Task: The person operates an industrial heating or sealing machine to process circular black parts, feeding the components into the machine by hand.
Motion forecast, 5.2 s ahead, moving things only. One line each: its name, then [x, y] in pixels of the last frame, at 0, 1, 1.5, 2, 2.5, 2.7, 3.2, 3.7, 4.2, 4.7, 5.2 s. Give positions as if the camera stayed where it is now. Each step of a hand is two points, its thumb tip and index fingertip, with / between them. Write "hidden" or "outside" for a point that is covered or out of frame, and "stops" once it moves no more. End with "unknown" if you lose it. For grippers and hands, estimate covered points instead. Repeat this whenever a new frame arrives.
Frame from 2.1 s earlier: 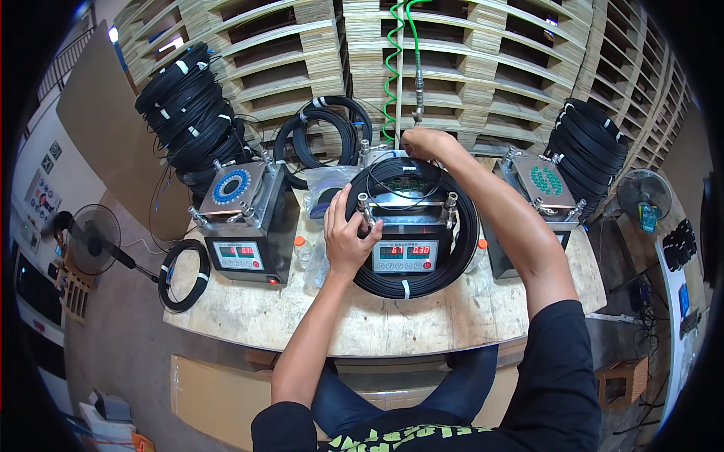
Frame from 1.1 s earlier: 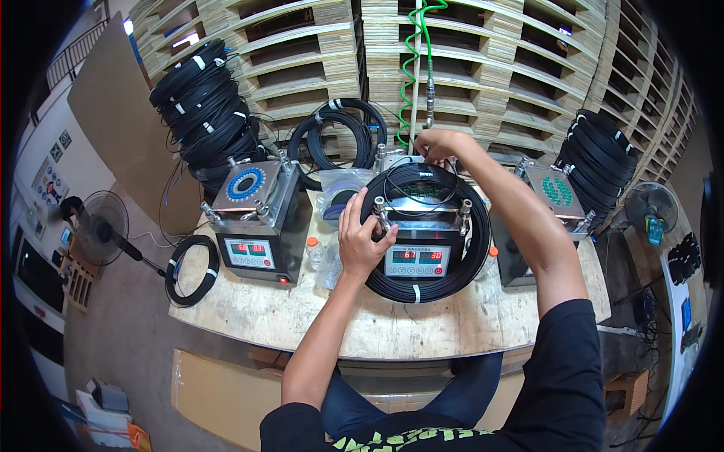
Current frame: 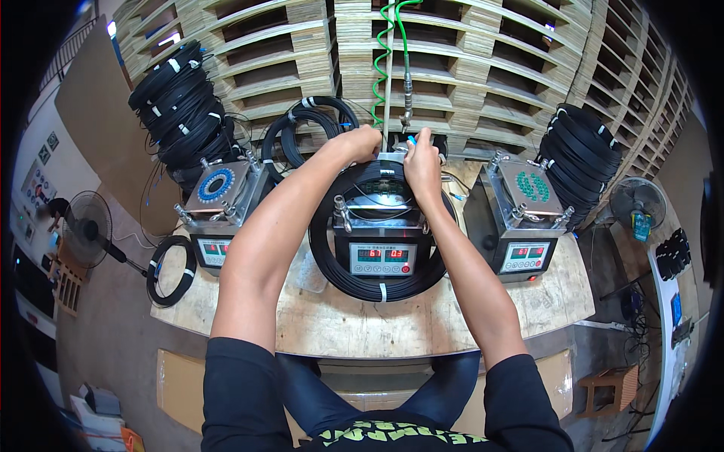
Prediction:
large black cable coil with blue connectors: [382, 229] [385, 231] [385, 240] [383, 236] [383, 237] [386, 236] [384, 252] [382, 354] [380, 345] stops
left hand: [370, 162]/[372, 156] [345, 151]/[339, 156] [344, 209]/[351, 213] [301, 210]/[306, 193] [331, 247]/[312, 199] [331, 245]/[314, 197] [314, 266]/[291, 218] [329, 356]/[321, 317] [330, 346]/[319, 307] [328, 244]/[325, 233] [360, 185]/[352, 173]
right hand: [412, 145]/[420, 139] [421, 136]/[429, 138] [418, 205]/[418, 204] [456, 204]/[449, 188] [439, 233]/[451, 195] [440, 234]/[449, 195] [456, 252]/[468, 210] [439, 346]/[443, 309] [433, 335]/[434, 301] [449, 230]/[444, 221] [409, 173]/[413, 177]

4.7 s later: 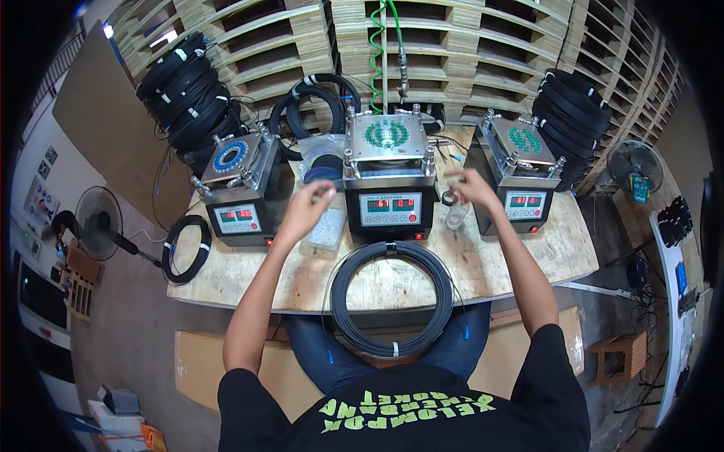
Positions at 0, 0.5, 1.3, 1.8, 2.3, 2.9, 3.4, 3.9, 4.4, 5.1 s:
square metal plate with green sockets: [387, 136] [385, 131] [371, 114] [360, 104] [349, 100] [347, 98] [347, 92] [339, 93] [342, 98] [340, 101]
metal spray gun on green hose: [404, 86] [404, 86] [404, 86] [404, 86] [404, 86] [404, 86] [404, 86] [390, 80] [356, 72] [377, 88]
left hand: [338, 198]/[334, 190] [363, 144]/[355, 136] [349, 146]/[348, 145] [341, 138]/[336, 136] [343, 130]/[331, 137] [338, 126]/[324, 117] [340, 142]/[334, 119] stops
right hand: [448, 184]/[443, 177] [407, 134]/[412, 138] [388, 103]/[406, 104] [406, 123]/[410, 117] [412, 126]/[415, 120] [411, 130]/[411, 123] [415, 92]/[419, 91] [397, 82]/[405, 79] [410, 93]/[408, 86] [419, 90]/[415, 83]

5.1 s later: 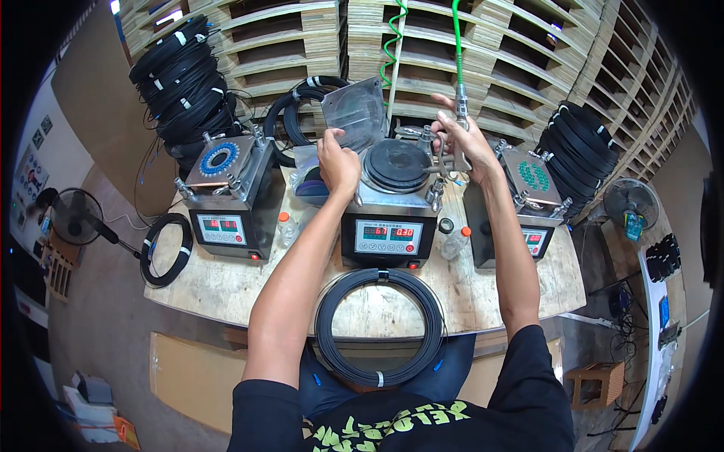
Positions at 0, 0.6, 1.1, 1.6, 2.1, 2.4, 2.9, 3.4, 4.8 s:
metal spray gun on green hose: [456, 153] [451, 142] [421, 110] [436, 116] [540, 189] [560, 206] [542, 193] [471, 158] [508, 155]
round black rubber pad: [397, 163] [397, 163] [397, 163] [397, 163] [404, 163] [404, 163] [404, 165] [372, 126] [402, 161]
left hand: [342, 150]/[339, 135] [340, 150]/[331, 139] [341, 150]/[333, 139] [341, 150]/[335, 138] [389, 174]/[391, 161] [390, 180]/[399, 163] [394, 166]/[408, 157] [367, 134]/[363, 103] [399, 175]/[398, 163]
right hand: [441, 113]/[436, 103] [424, 108]/[426, 94] [424, 83]/[430, 72] [441, 86]/[443, 75] [466, 120]/[466, 104] [478, 128]/[478, 112] [464, 126]/[463, 113] [419, 122]/[419, 106] [461, 119]/[460, 104]

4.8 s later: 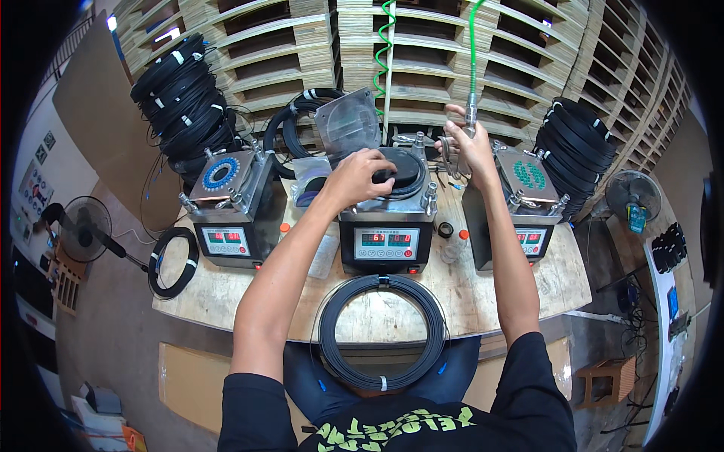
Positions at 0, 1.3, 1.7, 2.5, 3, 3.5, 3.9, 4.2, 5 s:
metal spray gun on green hose: [462, 155] [469, 122] [444, 112] [418, 117] [398, 100] stops
small clear bottle with orange cap: [454, 247] [454, 247] [454, 247] [454, 247] [454, 247] [454, 245] [459, 184] [435, 162] [387, 140]
left hand: [392, 182]/[391, 171] [351, 152]/[350, 141] [339, 155]/[332, 139] unknown
right hand: [449, 123]/[448, 108] [448, 107]/[464, 114] [435, 96]/[446, 99] [416, 113]/[419, 107] [466, 207]/[464, 189] [444, 250]/[458, 238] [453, 196]/[464, 176] [450, 172]/[443, 148] [388, 137]/[382, 132]

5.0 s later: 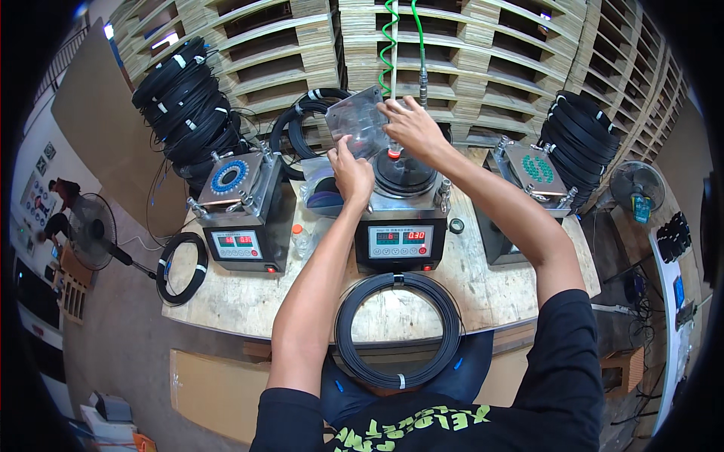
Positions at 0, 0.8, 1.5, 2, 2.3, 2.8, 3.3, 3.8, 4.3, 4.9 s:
square metal plate with green sockets: [359, 124] [359, 125] [358, 123] [353, 126] [390, 129] [405, 143] [396, 158] [396, 164] stops
small clear bottle with orange cap: [397, 138] [417, 149] [468, 245] stops
left hand: [356, 160]/[348, 138] [355, 160]/[345, 136] [350, 155]/[329, 145] [345, 152]/[340, 150] [358, 156]/[365, 135] [381, 171]/[367, 133] [366, 167]/[353, 149] [365, 174]/[354, 156] [374, 198]/[360, 158] [392, 149]/[384, 126]
right hand: [396, 135]/[390, 130] [433, 157]/[427, 137] [459, 249]/[473, 238] [479, 183]/[483, 170] [420, 129]/[414, 133] [435, 141]/[432, 129] [427, 161]/[426, 148] [425, 166]/[428, 157] [434, 201]/[433, 168] [406, 141]/[414, 130]

